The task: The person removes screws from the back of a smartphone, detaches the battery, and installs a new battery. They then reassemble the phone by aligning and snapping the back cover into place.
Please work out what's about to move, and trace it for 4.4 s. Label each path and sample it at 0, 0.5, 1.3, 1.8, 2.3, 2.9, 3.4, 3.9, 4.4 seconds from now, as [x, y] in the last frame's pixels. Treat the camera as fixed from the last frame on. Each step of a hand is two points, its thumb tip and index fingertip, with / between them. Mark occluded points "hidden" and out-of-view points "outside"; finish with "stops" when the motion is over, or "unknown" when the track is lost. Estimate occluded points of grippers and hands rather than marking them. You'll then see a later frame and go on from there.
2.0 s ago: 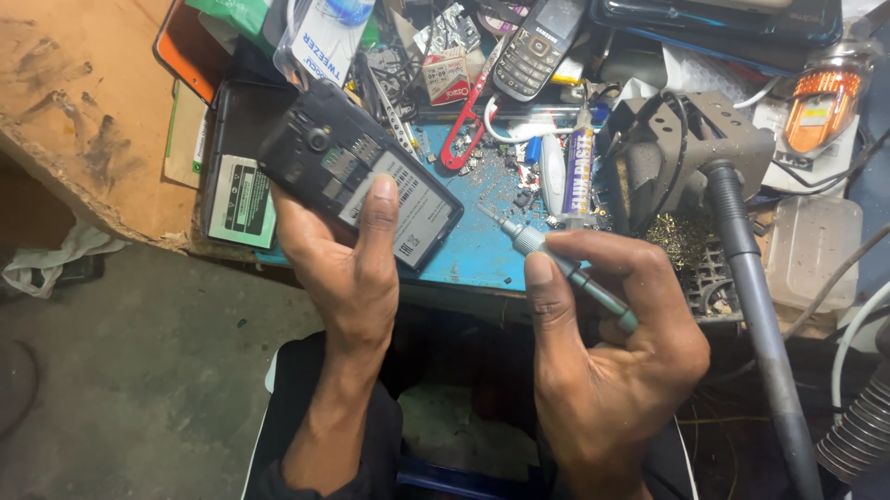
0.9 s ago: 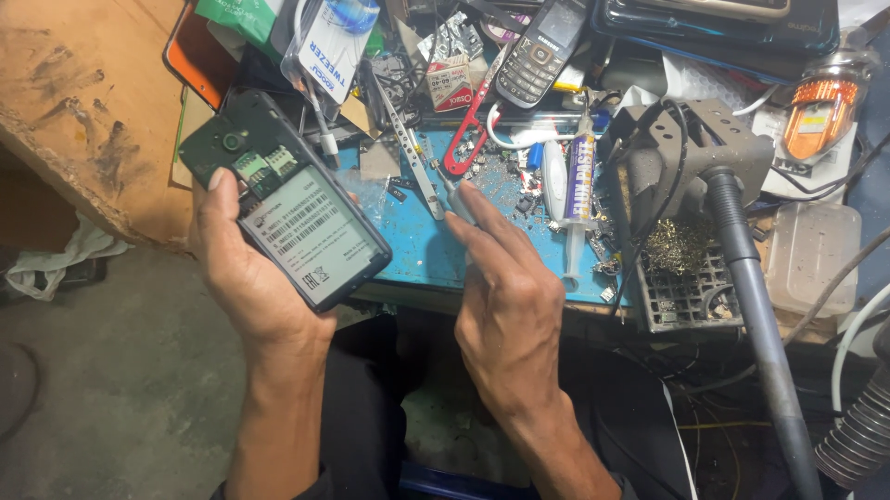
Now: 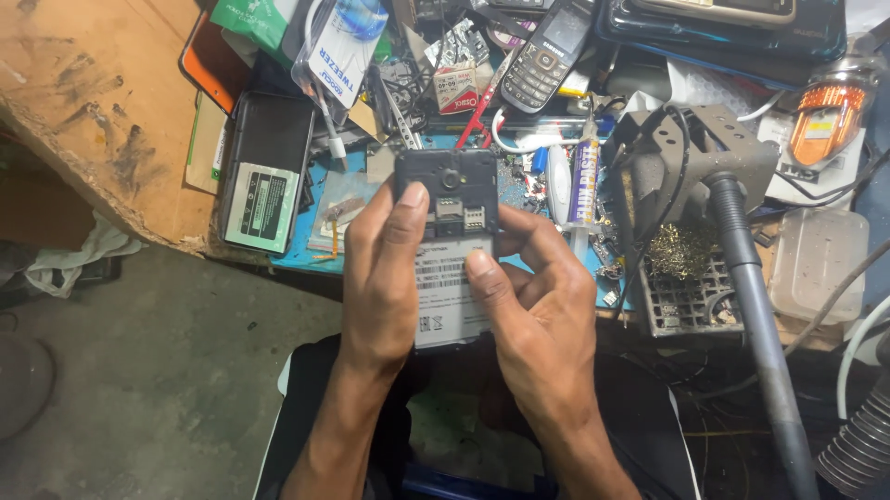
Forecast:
black smartphone body: [448, 247] [463, 250] [464, 252] [477, 250] [497, 243] [465, 254] [375, 226] [377, 226] [382, 229]
silver phone battery with black label: [263, 207] [270, 202] [274, 193] [313, 181] [472, 239] [473, 284] [521, 244] [416, 265] [409, 265]
left hand: [411, 188]/[463, 188] [299, 213]/[254, 159] [306, 215]/[265, 164] [376, 182]/[306, 139] [479, 217]/[456, 184] [389, 192]/[463, 140] [288, 183]/[355, 127] [290, 190]/[351, 129] [297, 192]/[354, 131]
right hand: [471, 254]/[478, 210] [478, 257]/[491, 212] [482, 261]/[493, 220] [497, 262]/[516, 210] [493, 267]/[490, 257] [502, 276]/[494, 272] [559, 256]/[543, 225] [412, 313]/[431, 252] [387, 322]/[417, 260]

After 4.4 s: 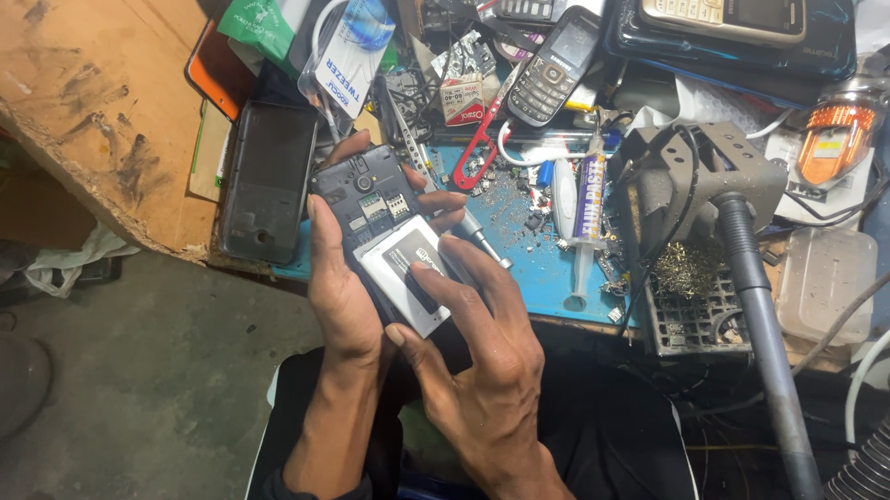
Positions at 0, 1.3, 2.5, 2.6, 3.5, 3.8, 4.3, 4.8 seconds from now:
black smartphone body: [385, 239] [386, 242] [409, 238] [408, 236] [411, 238] [417, 238] [417, 213] [424, 217]
silver phone battery with black label: [412, 275] [411, 283] [418, 281] [419, 280] [427, 279] [431, 280] [429, 255] [437, 258]
left hand: [302, 201]/[359, 140] [301, 203]/[359, 143] [332, 178]/[418, 144] [329, 176]/[417, 137] [328, 190]/[409, 131] [337, 193]/[414, 137] [431, 205]/[434, 155] [444, 205]/[438, 157]
right hand: [389, 331]/[420, 270] [369, 350]/[382, 276] [399, 327]/[416, 275] [407, 328]/[452, 275] [461, 287]/[437, 271] [465, 290]/[456, 249] [478, 279]/[446, 250] [473, 281]/[450, 252]

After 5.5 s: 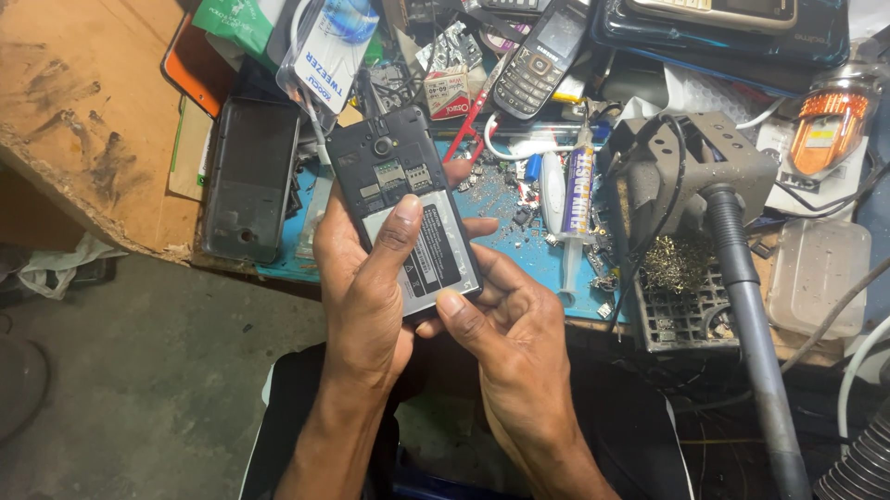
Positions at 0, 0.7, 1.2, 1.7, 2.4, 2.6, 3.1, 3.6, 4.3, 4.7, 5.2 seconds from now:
black smartphone body: [403, 212] [388, 217] [375, 223] [355, 218] [346, 209] [369, 205] [435, 215] [453, 199] [455, 197] [470, 209] [463, 214]
silver phone battery with black label: [420, 254] [406, 250] [392, 252] [376, 247] [368, 236] [392, 241] [452, 263] [462, 246] [467, 246] [475, 252] [469, 256]
thin black plastic strip: hidden hidden hidden [421, 307] [510, 238] hidden hidden hidden hidden hidden hidden
left hand: [415, 198]/[409, 147] [390, 194]/[391, 150] [378, 192]/[372, 151] [353, 192]/[339, 151] [329, 180]/[340, 145] [364, 184]/[371, 144] [451, 210]/[450, 164] [468, 226]/[453, 202] [427, 203]/[447, 217] [311, 186]/[286, 158] [302, 217]/[215, 176]
right hand: [439, 295]/[436, 245] [473, 275]/[428, 243] [449, 294]/[453, 289] [436, 305]/[455, 309] [501, 272]/[532, 225] [501, 266]/[498, 252] [485, 272]/[460, 282] [497, 268]/[468, 266] [508, 267]/[477, 271] [503, 266]/[478, 250] [498, 271]/[470, 260]

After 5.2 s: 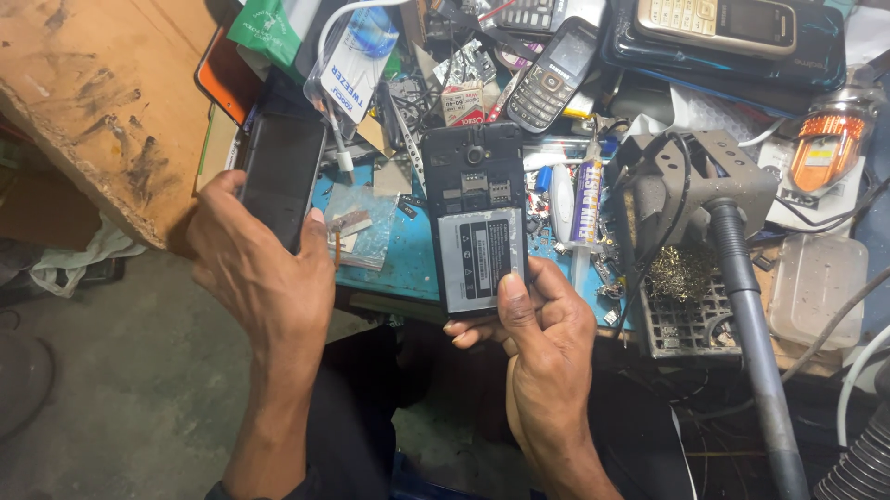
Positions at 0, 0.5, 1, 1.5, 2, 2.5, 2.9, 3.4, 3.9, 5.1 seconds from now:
black smartphone body: [477, 219] [493, 211] [526, 207] [487, 178] [406, 220] [403, 219] [389, 211] [345, 213] [411, 226] [400, 218]
silver phone battery with black label: [481, 260] [493, 252] [519, 245] [465, 252] [411, 259] [420, 258] [409, 282] [399, 278] [436, 271] [407, 269]
grey phone back cover: [281, 178] [353, 148] [467, 170] [539, 207] [481, 242] [508, 228] [480, 259] [463, 214] [566, 235] [470, 263]
left hand: [319, 219]/[240, 178] [317, 182]/[364, 152] [399, 185]/[430, 183] [446, 205]/[458, 164] [335, 172]/[387, 112] [332, 170]/[396, 114] [386, 210]/[380, 119] [390, 194]/[314, 131] [467, 227]/[397, 138] [316, 183]/[380, 132]
right hand: [510, 275]/[482, 264] [517, 273]/[493, 254] [532, 272]/[568, 221] [538, 276]/[535, 266] [530, 290]/[520, 277] [552, 275]/[557, 228] [553, 279]/[542, 249] [539, 278]/[529, 235] [552, 289]/[551, 253] [438, 336]/[478, 235]

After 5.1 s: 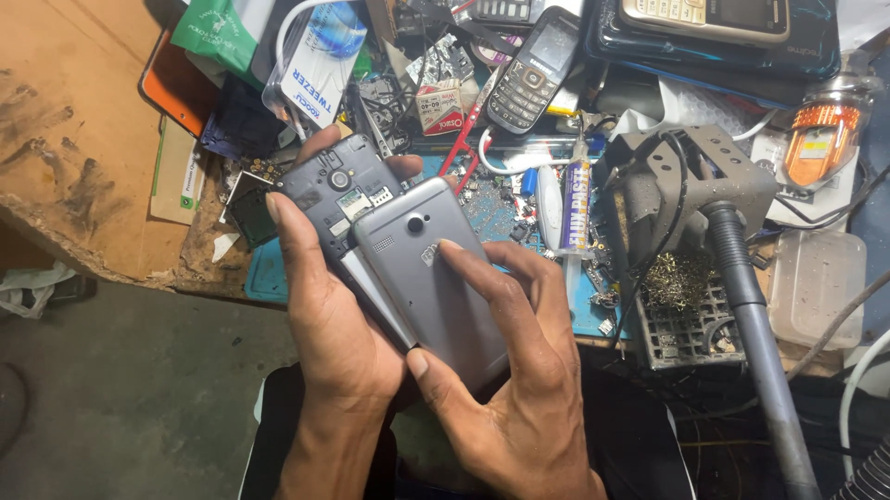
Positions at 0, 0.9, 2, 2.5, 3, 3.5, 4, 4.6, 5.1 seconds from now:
black smartphone body: [362, 233] [456, 266] [427, 256] [433, 258] [433, 266] [444, 268] [459, 267] [463, 262] [494, 250]
grey phone back cover: [439, 285] [456, 262] [427, 256] [430, 259] [430, 274] [441, 276] [456, 275] [460, 271] [491, 254]
left hand: [260, 201]/[333, 138] [356, 226]/[433, 153] [359, 197]/[372, 145] [361, 205]/[357, 161] [361, 206]/[352, 189] [361, 218]/[373, 187] [417, 243]/[395, 227] [390, 235]/[403, 213] [395, 232]/[408, 204]
right hand: [412, 359]/[449, 247] [436, 340]/[478, 255] [498, 304]/[488, 271] [506, 308]/[474, 277] [483, 330]/[471, 275] [501, 321]/[479, 286] [521, 308]/[498, 286] [534, 314]/[507, 279] [586, 301]/[539, 276]

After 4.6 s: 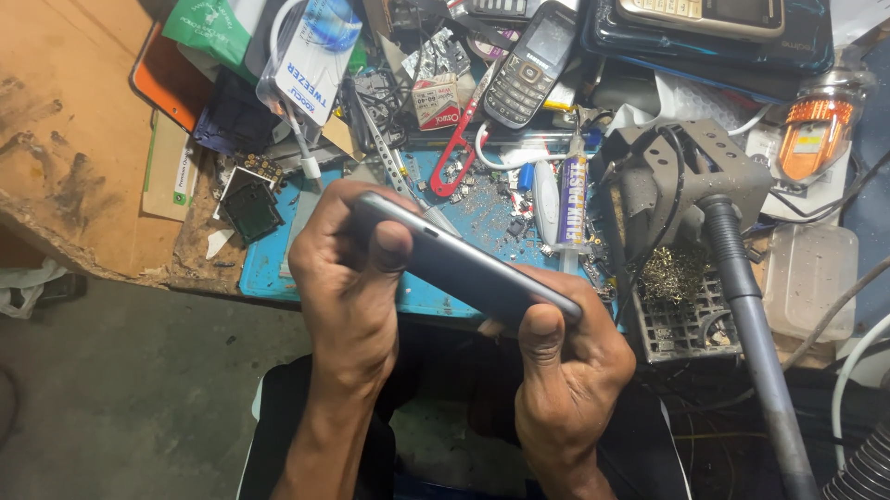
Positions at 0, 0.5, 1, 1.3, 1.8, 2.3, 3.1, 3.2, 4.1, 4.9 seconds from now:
black smartphone body: [466, 260] [497, 247] [445, 253] [461, 242] [531, 221] [489, 267] [469, 283] [471, 287] [491, 271] [369, 258]
grey phone back cover: [463, 268] [494, 251] [445, 253] [461, 242] [531, 221] [489, 276] [468, 288] [469, 293] [487, 280] [366, 262]
left hand: [394, 233]/[405, 211] [397, 229]/[409, 202] [363, 208]/[381, 175] [417, 205]/[432, 190] [488, 245]/[478, 193] [451, 276]/[457, 230] [420, 269]/[403, 246] [422, 270]/[404, 255] [392, 257]/[420, 225] [271, 196]/[284, 187]
right hand: [538, 311]/[509, 276] [589, 298]/[541, 273] [504, 295]/[464, 279] [519, 296]/[471, 271] [509, 295]/[504, 254] [515, 289]/[550, 249] [523, 314]/[509, 285] [526, 316]/[511, 290] [597, 310]/[536, 278] [424, 323]/[412, 283]

